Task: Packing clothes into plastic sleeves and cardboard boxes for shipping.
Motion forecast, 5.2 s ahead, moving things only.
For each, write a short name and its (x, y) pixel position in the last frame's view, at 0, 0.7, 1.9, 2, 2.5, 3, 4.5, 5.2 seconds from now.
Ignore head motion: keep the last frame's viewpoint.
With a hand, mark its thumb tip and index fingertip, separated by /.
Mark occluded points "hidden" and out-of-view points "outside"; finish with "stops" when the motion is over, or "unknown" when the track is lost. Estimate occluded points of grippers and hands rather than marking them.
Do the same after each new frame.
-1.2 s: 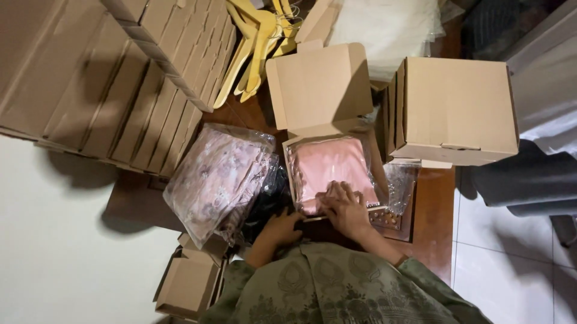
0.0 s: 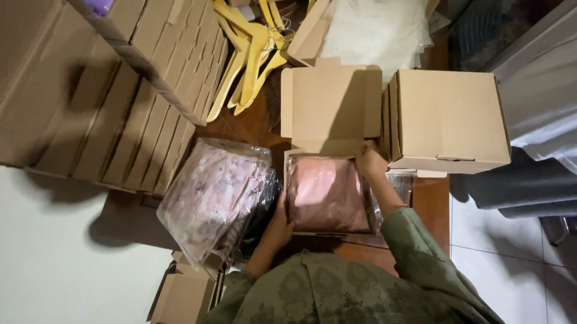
brown cardboard mailer box: (329, 176) (330, 178) (339, 198) (339, 197) (339, 196) (338, 192) (339, 172) (337, 168)
left hand: (296, 222)/(283, 191) (300, 224)/(282, 192) (300, 165)/(300, 163) (300, 166)/(300, 165) (309, 164)/(303, 150) (303, 169)/(302, 150) (310, 208)/(301, 175) (313, 210)/(300, 175)
right hand: (357, 150)/(364, 146) (361, 156)/(362, 156) (377, 178)/(375, 176) (376, 175)/(374, 178) (375, 177)/(385, 162) (377, 182)/(382, 161) (359, 211)/(360, 195) (360, 208)/(357, 195)

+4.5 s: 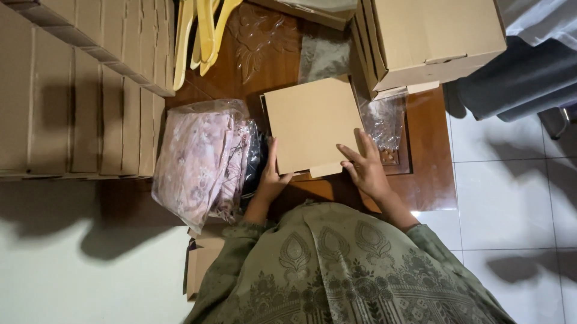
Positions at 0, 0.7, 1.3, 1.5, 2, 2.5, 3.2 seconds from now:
brown cardboard mailer box: (314, 126) (311, 122) (309, 129) (310, 132) (305, 122) (342, 77) (411, 10)
left hand: (292, 170)/(275, 138) (296, 172)/(274, 138) (287, 170)/(264, 142) (287, 173)/(264, 142) (282, 159)/(263, 134) (311, 130)/(282, 102) (367, 55)/(369, 48)
right hand: (341, 162)/(340, 145) (343, 159)/(336, 146) (344, 149)/(361, 120) (343, 155)/(360, 123) (342, 141)/(355, 112) (395, 108)/(413, 67) (461, 25)/(466, 11)

